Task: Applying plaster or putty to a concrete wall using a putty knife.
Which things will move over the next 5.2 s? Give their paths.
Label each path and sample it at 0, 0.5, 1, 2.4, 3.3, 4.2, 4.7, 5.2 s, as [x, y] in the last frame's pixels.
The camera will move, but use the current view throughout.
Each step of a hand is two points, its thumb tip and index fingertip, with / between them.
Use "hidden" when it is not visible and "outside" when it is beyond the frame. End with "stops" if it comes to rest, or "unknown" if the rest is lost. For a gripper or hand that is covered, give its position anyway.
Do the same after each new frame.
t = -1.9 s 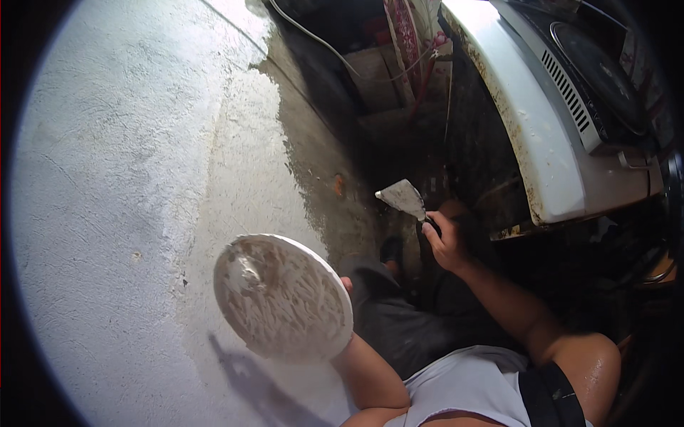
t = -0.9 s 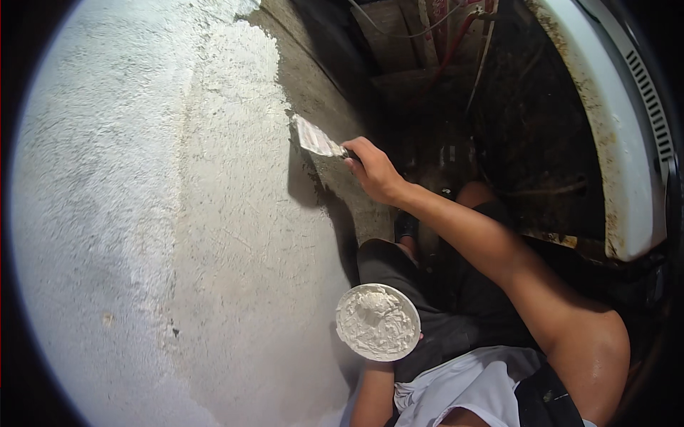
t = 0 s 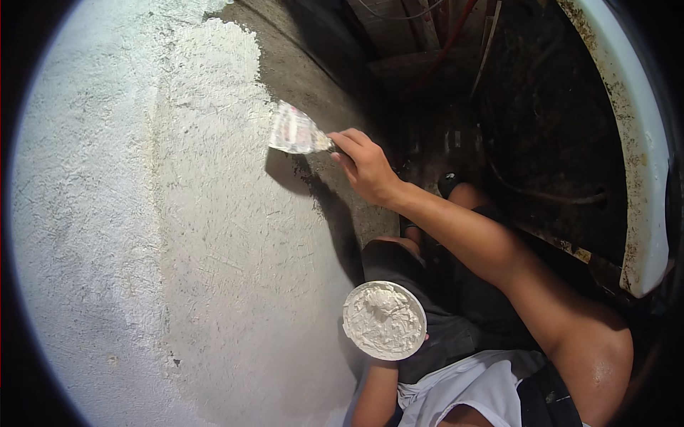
putty knife with black handle: [303, 135] [309, 142] [328, 150] [311, 132] [315, 140] [282, 133] [320, 135] [318, 132]
left hand: [356, 317]/[387, 295] [360, 330]/[390, 297] [369, 330]/[393, 297] [362, 327]/[390, 294] [360, 326]/[386, 295] [365, 322]/[393, 292] unknown
right hand: [337, 157]/[331, 138] [343, 158]/[337, 139] [360, 159]/[353, 144] [340, 143]/[337, 127] [344, 152]/[339, 135] [322, 144]/[319, 126] [347, 148]/[342, 132] [347, 147]/[340, 131]

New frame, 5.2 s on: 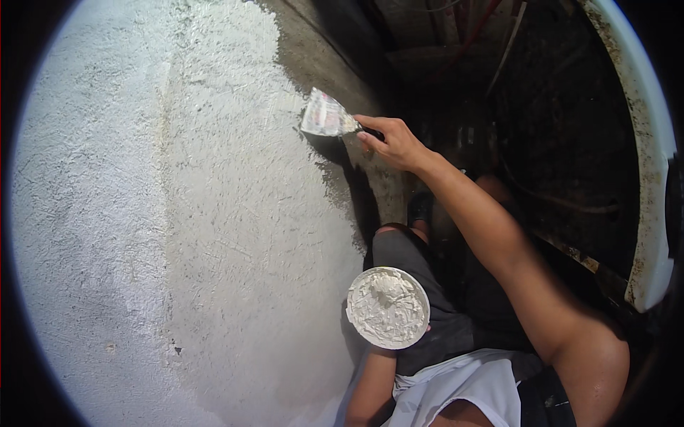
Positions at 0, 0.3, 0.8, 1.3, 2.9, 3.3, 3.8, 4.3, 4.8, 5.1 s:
putty knife with black handle: [333, 117] [324, 124] [350, 129] [355, 138] [436, 271] [431, 271] [435, 271] [427, 283] [418, 250] [356, 146]
round white tub of putty: [388, 309] [389, 307] [391, 306] [387, 301] hidden hidden [411, 278] [411, 278] [404, 281] [403, 275]
left hand: [352, 310]/[390, 283] [357, 305]/[391, 281] [368, 313]/[396, 279] [359, 294]/[390, 275] unknown
right hand: [362, 134]/[356, 118] [360, 133]/[353, 113] [381, 138]/[375, 120] [381, 148]/[376, 132] [470, 288]/[474, 278] [464, 292]/[468, 281] [467, 293]/[471, 280] [459, 299]/[458, 295] [442, 285]/[436, 263] [384, 158]/[384, 144]

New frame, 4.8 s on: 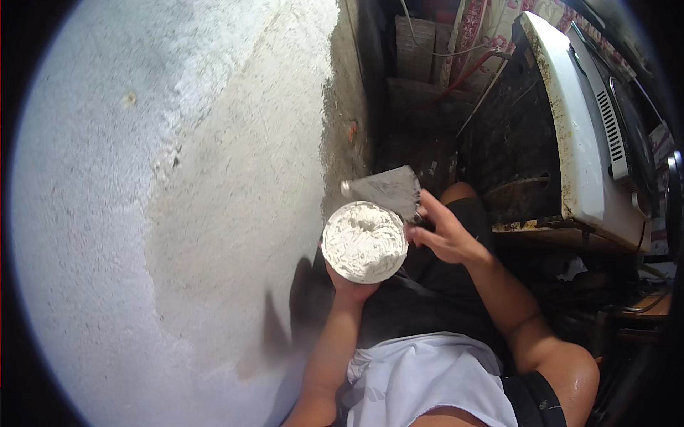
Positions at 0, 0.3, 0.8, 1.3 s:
putty knife with black handle: [392, 192] [353, 124] [333, 128] [332, 119]
right hand: [408, 226]/[405, 208] [371, 139]/[374, 129] [353, 134]/[353, 124] [351, 128]/[354, 119]

